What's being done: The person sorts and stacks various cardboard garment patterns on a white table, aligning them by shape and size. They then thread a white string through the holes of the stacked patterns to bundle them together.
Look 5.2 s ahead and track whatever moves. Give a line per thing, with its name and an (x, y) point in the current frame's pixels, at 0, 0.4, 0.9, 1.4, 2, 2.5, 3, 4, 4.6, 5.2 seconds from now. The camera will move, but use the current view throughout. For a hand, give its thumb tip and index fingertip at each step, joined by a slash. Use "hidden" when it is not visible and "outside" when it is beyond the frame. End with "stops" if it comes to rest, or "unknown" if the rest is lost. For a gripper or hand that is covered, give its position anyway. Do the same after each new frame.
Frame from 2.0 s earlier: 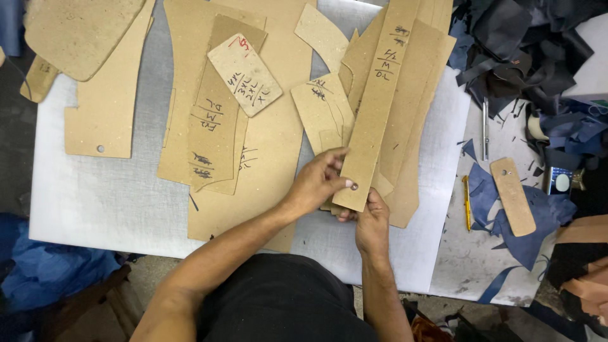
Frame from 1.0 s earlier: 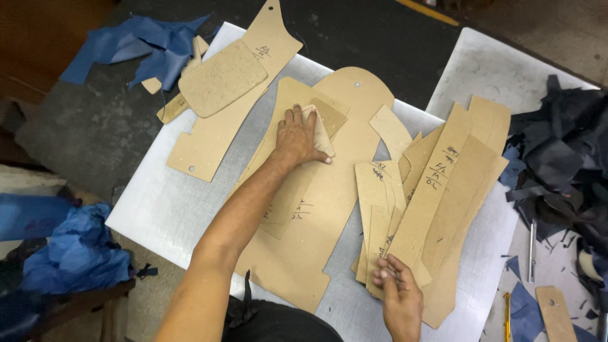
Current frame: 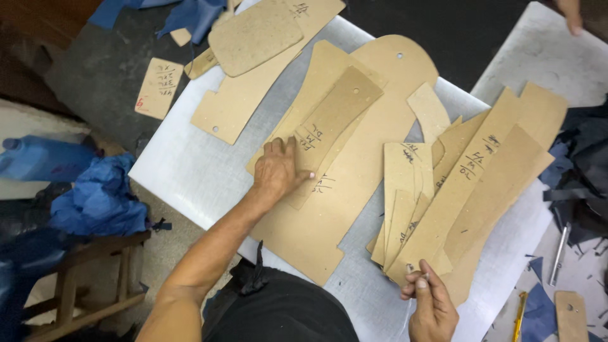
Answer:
long cardboard strip pattern: (458, 185) (457, 187) (503, 117) (503, 117) (503, 117) (503, 117) (503, 117) (503, 117) (503, 117) hidden
narrow curved cardboard pattern: (328, 128) (331, 133) (469, 194) (459, 204) (443, 204) (449, 217) hidden hidden hidden hidden
wide cardboard panel pattern: (306, 100) (306, 100) (306, 100) (306, 100) (306, 100) (329, 115) (473, 203) (454, 195) (452, 201) (483, 214)
long notched cardboard pattern: (252, 85) (252, 85) (252, 85) (252, 85) (252, 85) (252, 85) (252, 85) (252, 85) (276, 25) (440, 166)
white string: hidden hidden hidden hidden hidden (412, 274) (417, 271) (425, 265) (434, 267) hidden
left hand: (310, 175)/(289, 136) (341, 118)/(337, 84) (412, 228)/(439, 231) (397, 259)/(423, 252) (385, 212)/(388, 204) (281, 169)/(276, 151) (401, 242)/(403, 213) (375, 187)/(376, 179) (264, 32)/(263, 32) (402, 185)/(426, 181)
right hand: (421, 281)/(423, 265) (416, 282)/(415, 270) (408, 261)/(404, 256) (414, 262)/(408, 254) (416, 266)/(414, 259) (415, 273)/(414, 265) (405, 271)/(403, 265) (419, 266)/(416, 258) (424, 271)/(428, 260) (412, 264)/(411, 254)

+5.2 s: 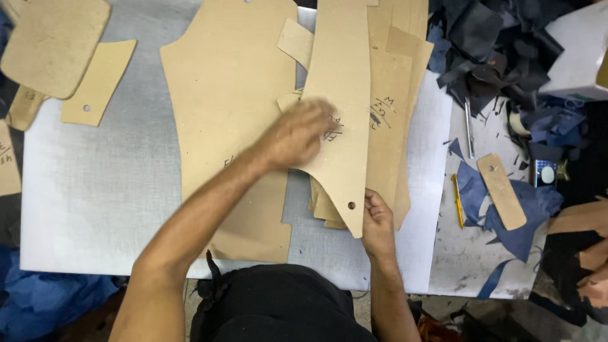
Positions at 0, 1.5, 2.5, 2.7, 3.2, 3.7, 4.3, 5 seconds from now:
stack of cardboard patterns: (375, 114) (386, 107) (367, 122) (367, 122) (369, 125) (372, 109) (366, 113) (380, 141)
wide cardboard panel pattern: (388, 133) (404, 109) (385, 132) (388, 132) (391, 129) (390, 122) (386, 123) hidden
long notched cardboard pattern: (340, 100) (363, 107) (328, 96) (330, 93) (332, 94) (336, 78) (331, 92) hidden
small tapered cardboard pattern: (101, 83) (101, 83) (347, 170) (344, 162) (349, 173) (347, 162) (354, 177) hidden
large cardboard sleeve pattern: (233, 119) (233, 119) (233, 119) (233, 119) (233, 119) (233, 119) (237, 133) (366, 108)
white string: hidden (398, 200) hidden hidden hidden (345, 190) (364, 200) (356, 198)
left hand: (314, 135)/(334, 120) (205, 90)/(186, 74) (335, 192)/(315, 147) (336, 203)/(331, 165) (338, 208)/(339, 183) (335, 184)/(330, 178) (191, 100)/(190, 84) (408, 54)/(427, 31)
right hand: (359, 199)/(355, 191) (386, 198)/(383, 193) (348, 206)/(340, 209) (346, 207)/(340, 209) (350, 211)/(344, 215) (353, 209)/(349, 189) (369, 204)/(362, 201) (356, 207)/(355, 195)

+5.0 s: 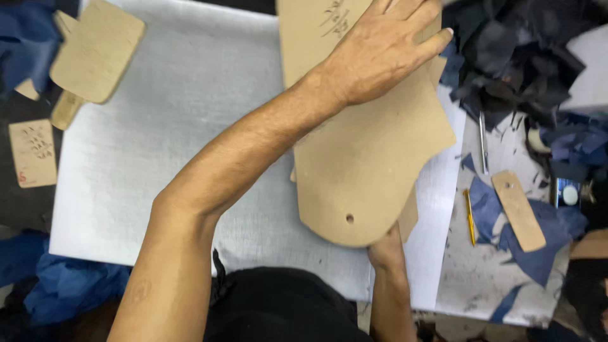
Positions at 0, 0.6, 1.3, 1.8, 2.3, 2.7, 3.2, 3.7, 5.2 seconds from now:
stack of cardboard patterns: (389, 152) (373, 132) (368, 129) (372, 107) (327, 103) (308, 92) (280, 104) (270, 137) (247, 115)
large cardboard sleeve pattern: (366, 119) (357, 125) (367, 123) (361, 107) (278, 101) (261, 90) (227, 98) (207, 137) (178, 122)
white string: (363, 208) (356, 207) (367, 254) (329, 247) (287, 240) (244, 187) (255, 224) (222, 242) (221, 226)
left hand: (412, 68)/(431, 46) (339, 233)/(342, 213) (363, 221)/(358, 217) (379, 209)/(383, 208) (331, 181)/(324, 182) (196, 226)/(195, 219) (238, 282)/(250, 272) (200, 310)/(213, 293) (197, 279)/(207, 284)
right hand: (362, 217)/(362, 205) (367, 217)/(358, 217) (370, 259)/(381, 257) (372, 236)/(368, 235) (308, 252)/(304, 239) (284, 270)/(284, 256) (222, 305)/(230, 297) (200, 305)/(206, 295) (209, 268)/(198, 255)

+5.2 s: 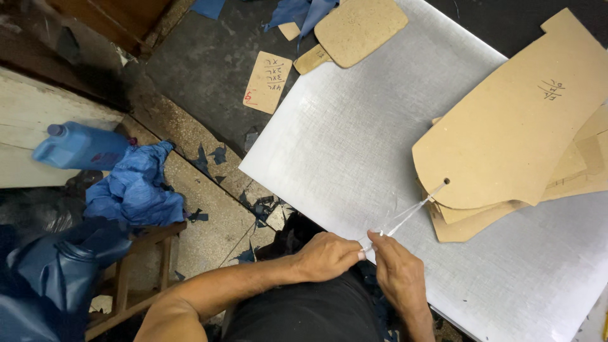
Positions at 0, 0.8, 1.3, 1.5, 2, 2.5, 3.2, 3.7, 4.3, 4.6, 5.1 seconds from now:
stack of cardboard patterns: (518, 138) (522, 163) (517, 166) (512, 167) (510, 168) (520, 153) (519, 154) (513, 166) (514, 171) (497, 172) (496, 173)
large cardboard sleeve pattern: (513, 123) (506, 143) (502, 149) (499, 151) (495, 153) (509, 137) (513, 136) (497, 151) (502, 154) (497, 159) (496, 161)
white string: (407, 217) (401, 231) (415, 228) (396, 237) (379, 219) (404, 228) (406, 215) (413, 223) (420, 236) (415, 235) (421, 241)
left hand: (362, 253)/(356, 261) (361, 272)/(350, 276) (363, 271)/(354, 267) (363, 280)/(354, 279) (385, 219)/(379, 217) (375, 267)/(364, 269) (359, 250)/(358, 254) (364, 256)/(361, 258) (389, 279)/(389, 277) (381, 278)/(382, 286) (404, 291)/(405, 292)
right hand: (376, 248)/(373, 232) (367, 280)/(374, 275) (382, 254)/(393, 250) (369, 287)/(386, 264) (353, 297)/(350, 286) (338, 296)/(337, 294) (370, 261)/(372, 255) (374, 259)/(376, 252) (399, 283)/(402, 281) (397, 290)/(405, 287) (401, 291)/(416, 292)

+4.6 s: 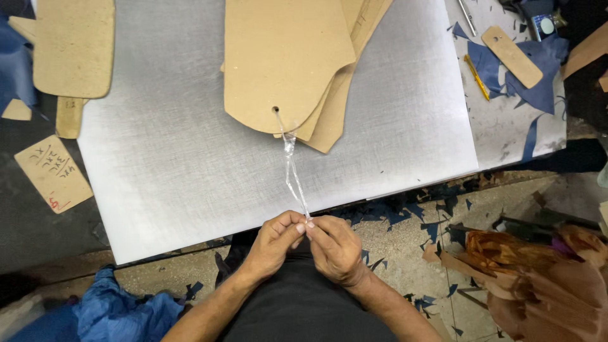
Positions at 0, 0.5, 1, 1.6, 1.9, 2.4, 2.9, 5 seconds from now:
stack of cardboard patterns: (295, 66) (297, 66) (305, 66) (302, 51) (306, 42) (306, 32) (307, 27) hidden
large cardboard sleeve pattern: (283, 57) (286, 58) (290, 63) (285, 45) (286, 34) (281, 25) (283, 13) hidden
white string: (293, 171) (302, 170) (308, 173) (303, 169) (301, 164) (312, 166) (299, 153) hidden
left hand: (304, 224)/(311, 228) (321, 220)/(323, 219) (319, 207)/(315, 202) (317, 211)/(314, 208) (327, 204)/(320, 203) (339, 198)/(334, 195) (341, 200)/(336, 202) (433, 319)/(443, 330)
right hand: (313, 226)/(310, 222) (324, 219)/(331, 210) (343, 222)/(336, 221) (347, 198)/(341, 197) (344, 200)/(340, 188) (366, 204)/(357, 204) (323, 183)/(322, 185) unknown

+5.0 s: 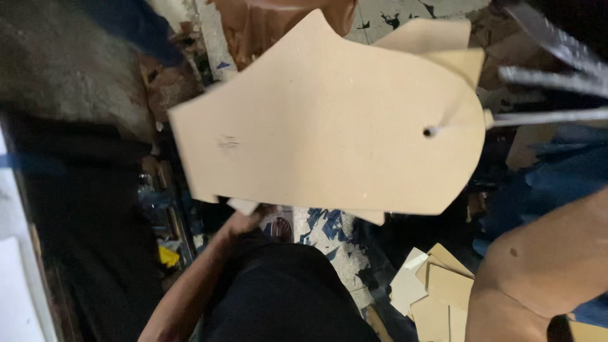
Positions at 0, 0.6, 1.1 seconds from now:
stack of cardboard patterns: hidden (424, 50) outside
large cardboard sleeve pattern: hidden (425, 22) outside
left hand: (264, 214)/(279, 198) (356, 133)/(369, 94) (419, 5)/outside

